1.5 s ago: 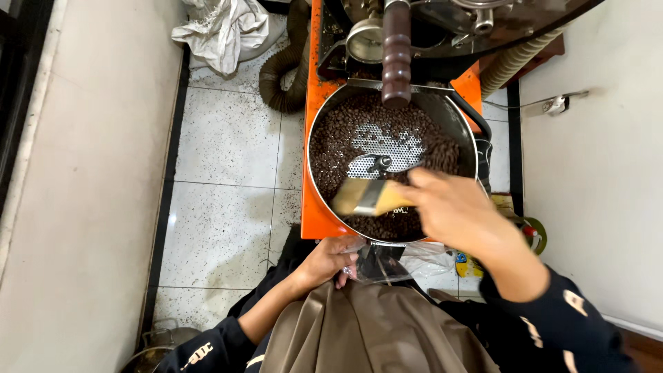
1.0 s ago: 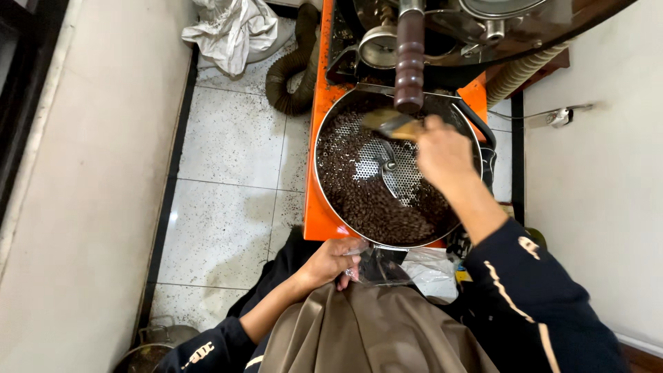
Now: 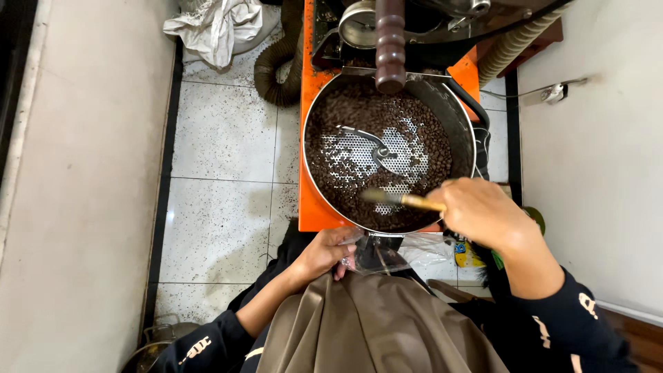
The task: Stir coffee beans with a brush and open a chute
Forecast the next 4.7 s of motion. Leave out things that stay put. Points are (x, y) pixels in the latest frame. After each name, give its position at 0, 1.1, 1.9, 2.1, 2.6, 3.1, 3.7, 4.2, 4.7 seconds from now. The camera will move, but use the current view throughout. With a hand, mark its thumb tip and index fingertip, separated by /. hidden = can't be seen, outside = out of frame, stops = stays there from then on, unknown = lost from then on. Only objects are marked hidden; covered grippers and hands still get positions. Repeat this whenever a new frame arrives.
wooden-handled paintbrush: (404, 199) (415, 107) (404, 211) (399, 211) (367, 179) (396, 105) (440, 144) (416, 197) (401, 212)
right hand: (448, 209)/(438, 211) (441, 127)/(438, 118) (451, 208)/(438, 206) (444, 207)/(426, 204) (411, 185)/(389, 184) (429, 121)/(427, 122) (477, 158)/(473, 165) (467, 193)/(450, 190) (450, 208)/(428, 206)

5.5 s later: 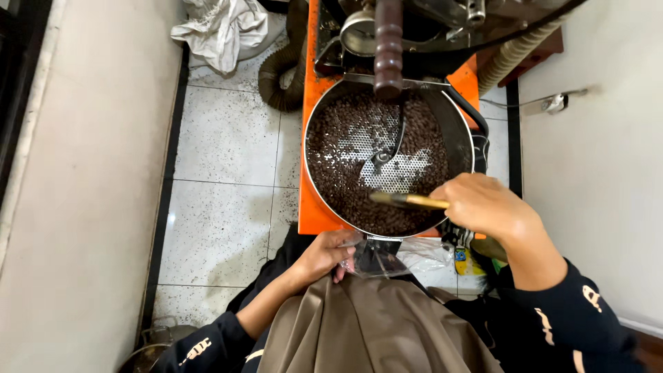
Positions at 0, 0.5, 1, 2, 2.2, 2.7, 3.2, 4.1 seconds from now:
wooden-handled paintbrush: (406, 200) (393, 214) (365, 190) (409, 208) (406, 209) (392, 197) (343, 156) (421, 197)
right hand: (458, 203)/(445, 207) (440, 216)/(427, 216) (406, 195)/(385, 191) (458, 213)/(454, 219) (450, 215)/(451, 224) (435, 217)/(428, 219) (377, 154)/(359, 151) (463, 208)/(465, 216)

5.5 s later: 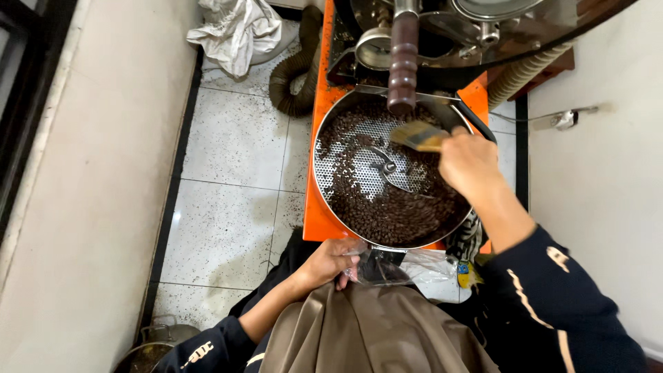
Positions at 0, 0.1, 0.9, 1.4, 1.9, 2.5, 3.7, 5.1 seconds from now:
wooden-handled paintbrush: (425, 138) (436, 155) (408, 226) (404, 120) (415, 214) (393, 229) (417, 225) (374, 128)
left hand: (357, 260)/(366, 256) (357, 260)/(365, 254) (358, 259)/(367, 251) (359, 257)/(364, 262) (360, 257)/(360, 270) (360, 259)/(365, 266) (358, 260)/(368, 251) (358, 261)/(366, 250)
right hand: (451, 155)/(450, 155) (465, 169)/(465, 174) (454, 227)/(444, 231) (437, 141)/(424, 123) (466, 219)/(463, 229) (436, 236)/(430, 238) (465, 231)/(465, 243) (410, 148)/(403, 146)

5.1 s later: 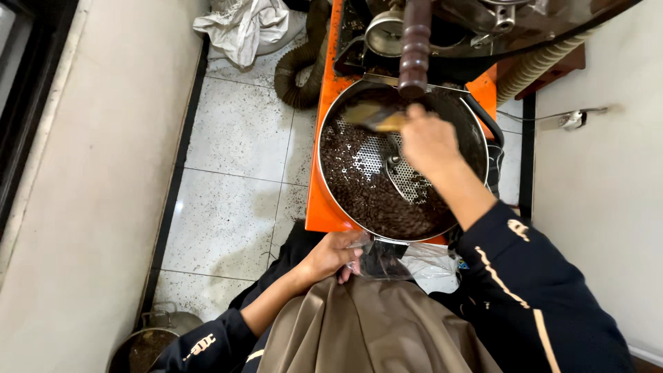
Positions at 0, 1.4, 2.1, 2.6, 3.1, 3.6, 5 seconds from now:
wooden-handled paintbrush: (380, 119) (395, 219) (373, 131) (432, 196) (402, 221) (388, 223) (427, 208)
right hand: (416, 141)/(408, 138) (436, 225)/(434, 231) (406, 144)/(403, 147) (473, 205)/(474, 218) (446, 218)/(439, 224) (435, 224)/(426, 232) (471, 214)/(474, 232)

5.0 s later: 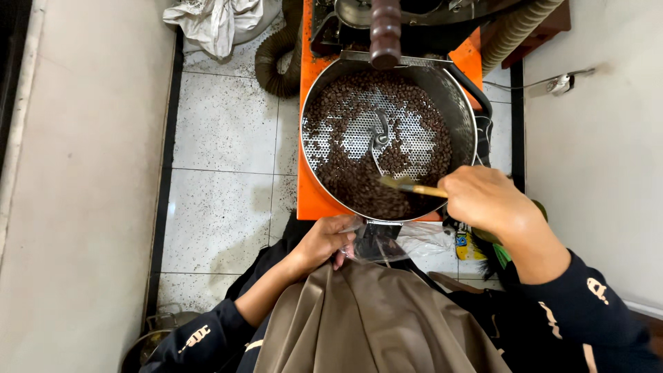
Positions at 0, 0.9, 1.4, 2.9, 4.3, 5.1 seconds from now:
wooden-handled paintbrush: (413, 188) (366, 99) (421, 163) (404, 107) (352, 171) (415, 181)
right hand: (457, 190)/(462, 208) (401, 117)/(389, 102) (457, 171)/(465, 180) (430, 125)/(432, 126) (388, 161)/(368, 160) (457, 188)/(458, 194)

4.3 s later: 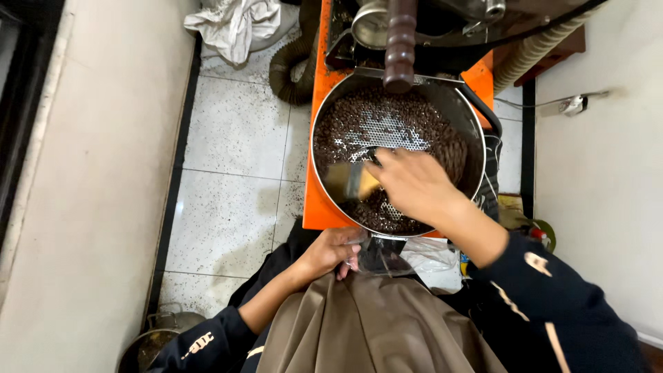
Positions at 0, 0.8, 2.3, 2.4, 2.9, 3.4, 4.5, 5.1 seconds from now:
wooden-handled paintbrush: (359, 180) (421, 194) (422, 197) (411, 208) (376, 189) (350, 147) (406, 204) (391, 217)
right hand: (396, 172)/(375, 170) (463, 203)/(464, 209) (459, 205)/(466, 222) (452, 216)/(459, 228) (418, 213)/(408, 211) (383, 145)/(362, 141) (448, 211)/(447, 221) (434, 219)/(420, 225)

